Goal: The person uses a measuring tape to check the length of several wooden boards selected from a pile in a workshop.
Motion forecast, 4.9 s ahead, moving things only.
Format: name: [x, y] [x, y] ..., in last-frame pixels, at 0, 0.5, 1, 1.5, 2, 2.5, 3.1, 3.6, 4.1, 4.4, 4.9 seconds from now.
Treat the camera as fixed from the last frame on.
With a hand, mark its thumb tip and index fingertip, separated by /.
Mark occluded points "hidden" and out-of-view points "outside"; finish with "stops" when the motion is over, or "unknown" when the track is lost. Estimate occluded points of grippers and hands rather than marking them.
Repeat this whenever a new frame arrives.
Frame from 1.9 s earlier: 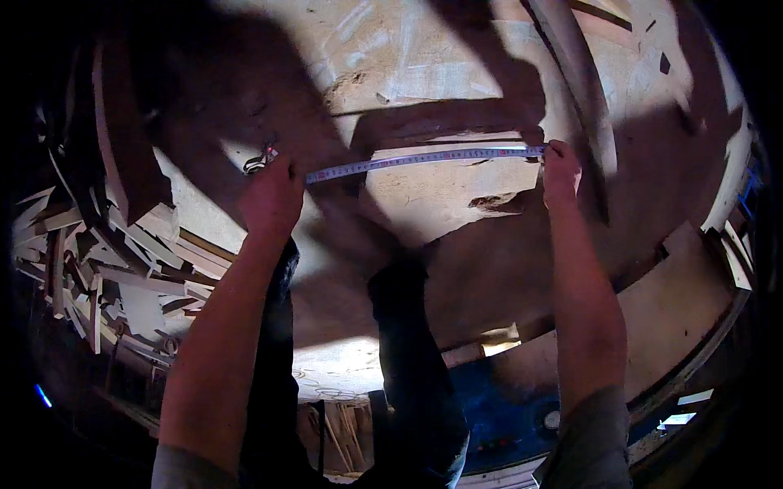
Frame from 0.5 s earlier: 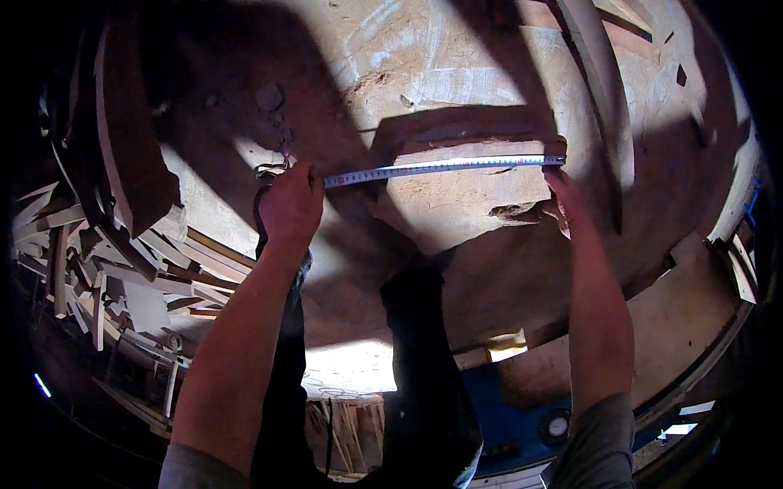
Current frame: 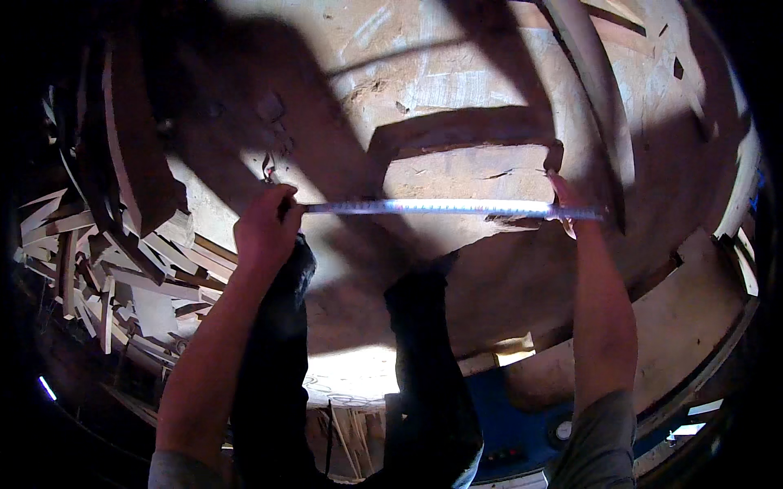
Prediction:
black and orange tape measure: [281, 210] [217, 330] [187, 430] [193, 426] [193, 435] [189, 433] [172, 426] [112, 433] hidden hidden hidden
short wide rough-edged wood slab: [471, 196] [460, 220] [372, 260] [422, 271] [409, 282] [421, 222] [349, 388] hidden hidden hidden hidden
left hand: [299, 206]/[291, 191] [229, 325]/[221, 315] [188, 425]/[182, 421] [191, 422]/[182, 410] [193, 428]/[185, 420] [189, 433]/[184, 432] [164, 452]/[157, 433] [133, 466]/[135, 451] unknown
right hand: [547, 169]/[542, 174] [525, 236]/[535, 208] [402, 377]/[435, 335] [473, 364]/[470, 343] [430, 364]/[428, 348] [424, 334]/[484, 299] [356, 470]/[447, 433] unknown

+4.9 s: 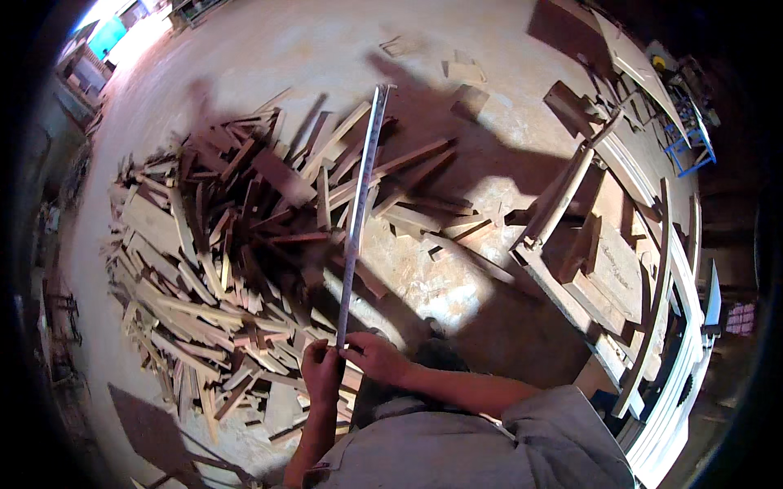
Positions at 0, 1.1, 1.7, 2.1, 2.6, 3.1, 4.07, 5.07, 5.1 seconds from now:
black and orange tape measure: [335, 359] [489, 347] [488, 346] [508, 349] [509, 337] [530, 304] [509, 348] [444, 360] [444, 361]
white cigarette: hidden [493, 464] [494, 483] hidden hidden hidden hidden hidden hidden
left hand: [335, 349]/[327, 342] outside/[501, 441] outside/[471, 481] [392, 426]/[397, 426] [374, 422]/[383, 419] [402, 442]/[404, 443] [385, 437]/[384, 434] [322, 346]/[311, 349] [324, 344]/[312, 348]
right hand: [344, 352]/[345, 345] [479, 328]/[479, 335] [479, 331]/[479, 337] [497, 335]/[500, 341] [496, 325]/[497, 330] [521, 281]/[516, 291] [498, 332]/[498, 338] [438, 355]/[440, 359] [438, 354]/[440, 359]

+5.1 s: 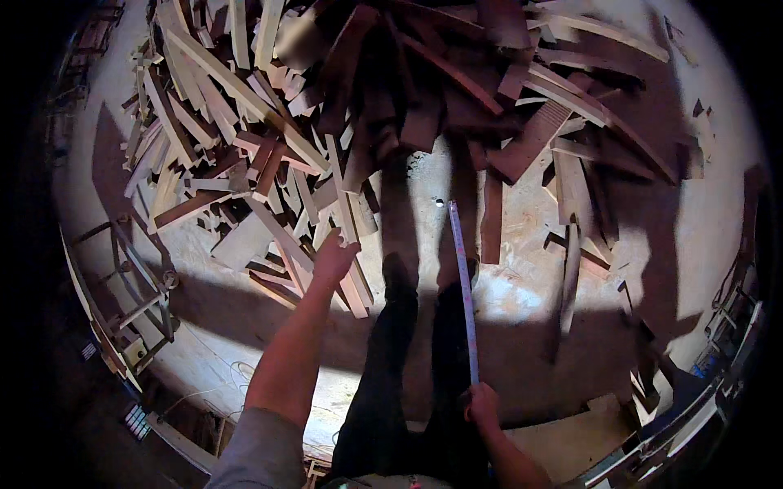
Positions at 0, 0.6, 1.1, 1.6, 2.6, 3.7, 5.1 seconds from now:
black and orange tape measure: [470, 402] [474, 411] [473, 408] [473, 403] [482, 449] outside outside
narrow wooden beam: [361, 141] [371, 135] [378, 149] [364, 183] outside outside outside
left hand: [358, 246]/[337, 229] [363, 179]/[346, 169] [377, 193]/[359, 195] [370, 243]/[372, 245] [304, 488]/[300, 446] outside outside
right hand: [471, 389]/[467, 393] [467, 405]/[466, 410] [474, 401]/[466, 408] [475, 391]/[470, 399] [498, 439]/[487, 439] outside outside

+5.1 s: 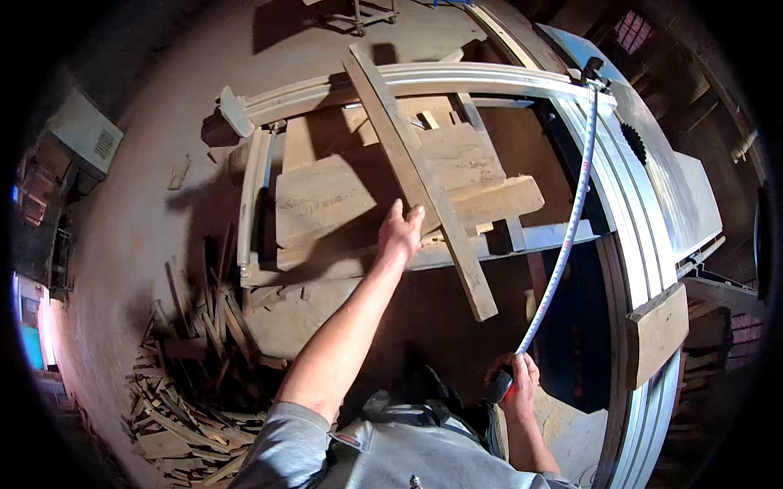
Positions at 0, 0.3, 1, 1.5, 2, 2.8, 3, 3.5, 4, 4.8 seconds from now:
black and orange tape measure: [500, 384] [502, 380] [358, 363] [301, 381] [304, 378] [326, 346] [321, 359] [332, 373] stops
long flat wooden plank with saw marks: [239, 327] [239, 327] [239, 327] [239, 327] [239, 327] [239, 327] [239, 327] [236, 327] [239, 327] [245, 358]
white cigarette: hidden hidden hidden hidden [148, 442] [215, 384] [224, 376] [241, 361] [245, 355] [252, 405]
left hand: [421, 207]/[396, 202] [374, 324]/[372, 316] [291, 432]/[291, 428] [189, 462]/[183, 455] [146, 463]/[142, 452] [170, 345]/[172, 337] [231, 365]/[223, 369] [256, 349]/[241, 354] [260, 349]/[242, 348] [266, 392]/[260, 398]
right hand: [518, 354]/[504, 363] [516, 346]/[503, 357] [341, 332]/[347, 345] [284, 354]/[291, 366] [293, 359]/[298, 368] [318, 344]/[324, 343] [314, 351]/[319, 357] [329, 378]/[331, 374] [319, 370]/[323, 370] [324, 360]/[329, 368]

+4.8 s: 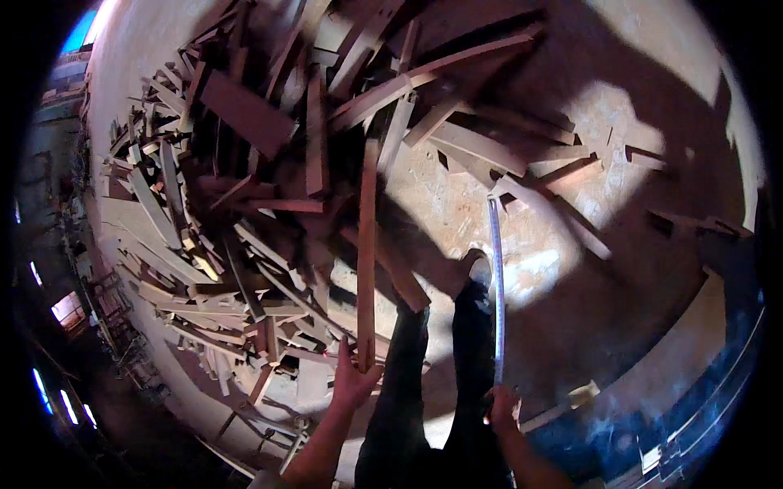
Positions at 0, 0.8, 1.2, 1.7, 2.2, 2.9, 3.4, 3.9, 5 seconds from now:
black and orange tape measure: [493, 401] [449, 400] [405, 446] hidden hidden hidden outside outside outside
long flat wooden plank with saw marks: [368, 254] [343, 419] [309, 429] outside outside [667, 446] [663, 426] [654, 443] [664, 452]
white cigarette: [330, 356] hidden hidden hidden outside hidden hidden hidden hidden
left hand: [380, 366]/[346, 339] outside/[334, 467] outside outside outside outside outside outside unknown
right hand: [497, 383]/[490, 392] [453, 368]/[436, 374] [428, 407]/[398, 415] unknown

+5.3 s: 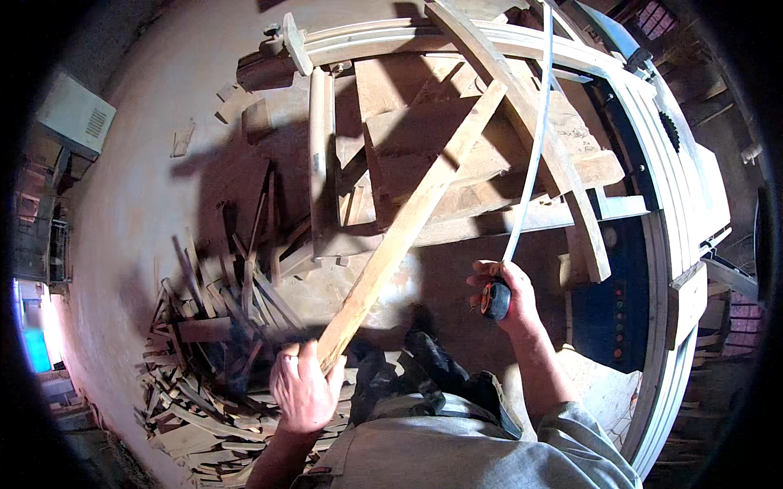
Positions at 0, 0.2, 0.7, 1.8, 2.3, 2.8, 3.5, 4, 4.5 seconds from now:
black and orange tape measure: [495, 300] [489, 297] [461, 290] [420, 315] [503, 378] [601, 389] [610, 444] [598, 435] [613, 396]
long flat wooden plank with saw marks: [412, 220] [413, 226] [411, 244] [469, 251] [578, 357] [646, 386] [667, 370] [677, 357] [677, 357]
white cigarette: [289, 358] [306, 372] [336, 382] hidden [338, 374] [557, 371] [629, 354] [582, 331] [444, 346]
left hand: [338, 364]/[311, 343] [348, 371]/[328, 350] [358, 376]/[347, 357] [326, 390]/[304, 374] [370, 392]/[373, 378] [541, 401]/[562, 387] [628, 372]/[628, 369] [582, 354]/[580, 353] [462, 357]/[462, 347]
right hand: [507, 263]/[484, 267] [498, 263]/[486, 269] [471, 253]/[453, 257] [444, 275]/[425, 276] [536, 356]/[525, 347] [620, 380]/[614, 379] [621, 446]/[619, 440] [614, 431]/[607, 428] [630, 377]/[620, 380]

